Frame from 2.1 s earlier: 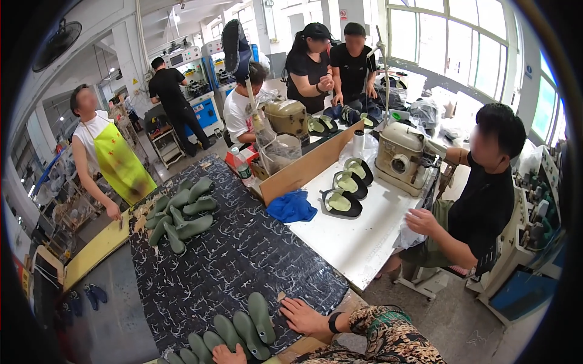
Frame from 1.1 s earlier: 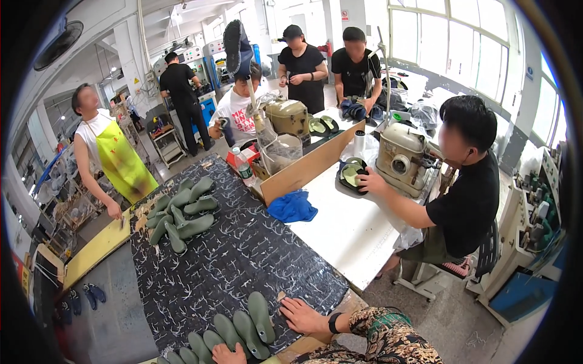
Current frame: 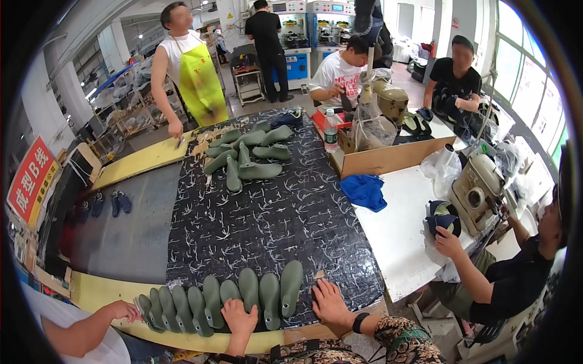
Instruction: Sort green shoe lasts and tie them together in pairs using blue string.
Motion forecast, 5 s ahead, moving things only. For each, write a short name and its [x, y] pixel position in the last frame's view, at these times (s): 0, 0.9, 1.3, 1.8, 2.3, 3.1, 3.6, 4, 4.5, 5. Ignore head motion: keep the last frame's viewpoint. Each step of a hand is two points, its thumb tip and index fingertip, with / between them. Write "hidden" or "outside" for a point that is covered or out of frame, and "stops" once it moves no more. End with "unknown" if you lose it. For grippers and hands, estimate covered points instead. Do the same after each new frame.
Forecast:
left hand: [254, 308]/[242, 304] [260, 309]/[247, 305] [263, 310]/[251, 309] [259, 309]/[247, 305] [251, 323]/[240, 320] outside outside outside outside outside

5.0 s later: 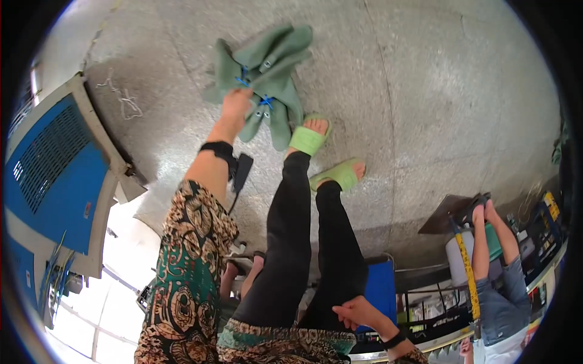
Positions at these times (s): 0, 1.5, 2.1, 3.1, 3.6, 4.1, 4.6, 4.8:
bundle of green shoe lasts tied with blue string: [260, 84] [445, 337] outside outside outside [344, 362] outside [342, 360]
left hand: [251, 89]/[250, 89] outside outside outside [361, 363]/[362, 361] [360, 363]/[363, 361] [353, 363]/[357, 360] [357, 362]/[359, 359]
right hand: [332, 310]/[340, 321] [391, 314]/[374, 290] outside/[347, 362] [339, 363]/[336, 359] outside [336, 362]/[338, 360] outside [335, 361]/[335, 357]

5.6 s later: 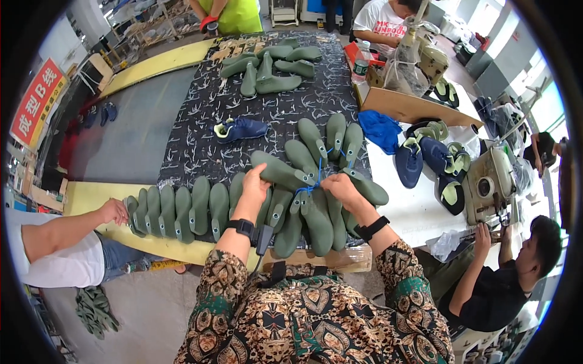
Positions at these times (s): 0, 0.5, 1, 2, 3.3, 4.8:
bundle of green shoe lasts tied with blue string: [319, 182] [333, 183] [330, 186] [333, 182] [323, 177] [327, 185]
left hand: [262, 159]/[264, 160] [321, 256]/[334, 250] [314, 251]/[328, 242] [302, 243]/[313, 227] [252, 134]/[254, 136] [294, 123]/[293, 124]
right hand: [321, 183]/[322, 190] [340, 200]/[326, 208] [349, 232]/[348, 228] [332, 223]/[345, 208] [315, 217]/[329, 204] [290, 248]/[284, 256]

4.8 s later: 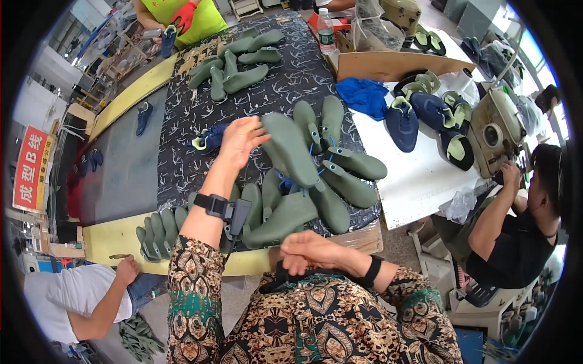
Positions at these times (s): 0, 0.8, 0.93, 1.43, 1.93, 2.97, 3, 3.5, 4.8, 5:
bundle of green shoe lasts tied with blue string: [312, 171] [310, 172] [309, 172] [299, 170] [299, 171] [296, 183] [299, 182] [308, 169] [302, 183] [301, 184]
left hand: [257, 117]/[259, 117] [287, 233]/[274, 206] [259, 207]/[265, 202] [253, 184]/[259, 182] [253, 156]/[254, 154] [326, 240]/[325, 235] [319, 234]/[318, 229] [303, 223]/[287, 202] [265, 185]/[254, 157] [298, 206]/[290, 174]
right hand: [283, 248]/[282, 255] [293, 217]/[291, 192] [289, 200]/[281, 176] [319, 194]/[322, 185] [308, 156]/[326, 131] [277, 134]/[277, 123] [286, 145]/[286, 136] [304, 226]/[320, 190] [358, 167]/[334, 161] [350, 182]/[331, 170]

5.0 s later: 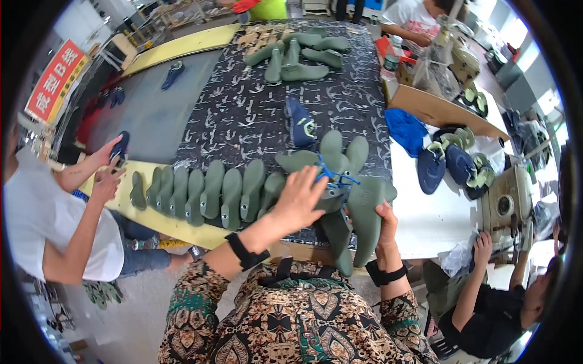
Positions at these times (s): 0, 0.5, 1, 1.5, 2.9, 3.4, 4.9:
bundle of green shoe lasts tied with blue string: [337, 191] [335, 193] [330, 193] [323, 192] [320, 188] stops
navy shoe upper with green lining: [119, 148] [119, 148] [119, 148] [119, 148] [426, 186] [400, 173] [488, 237]
left hand: [321, 211]/[326, 177] [302, 248]/[306, 242] [279, 231]/[286, 218] [271, 229]/[277, 223] [276, 244]/[278, 239] [275, 243]/[277, 239] [272, 240]/[273, 237]
right hand: [379, 205]/[363, 188] [391, 194]/[372, 185] [361, 209]/[360, 200] [354, 201]/[360, 195] [408, 188]/[417, 184] [382, 180]/[395, 173] [439, 215]/[439, 231]

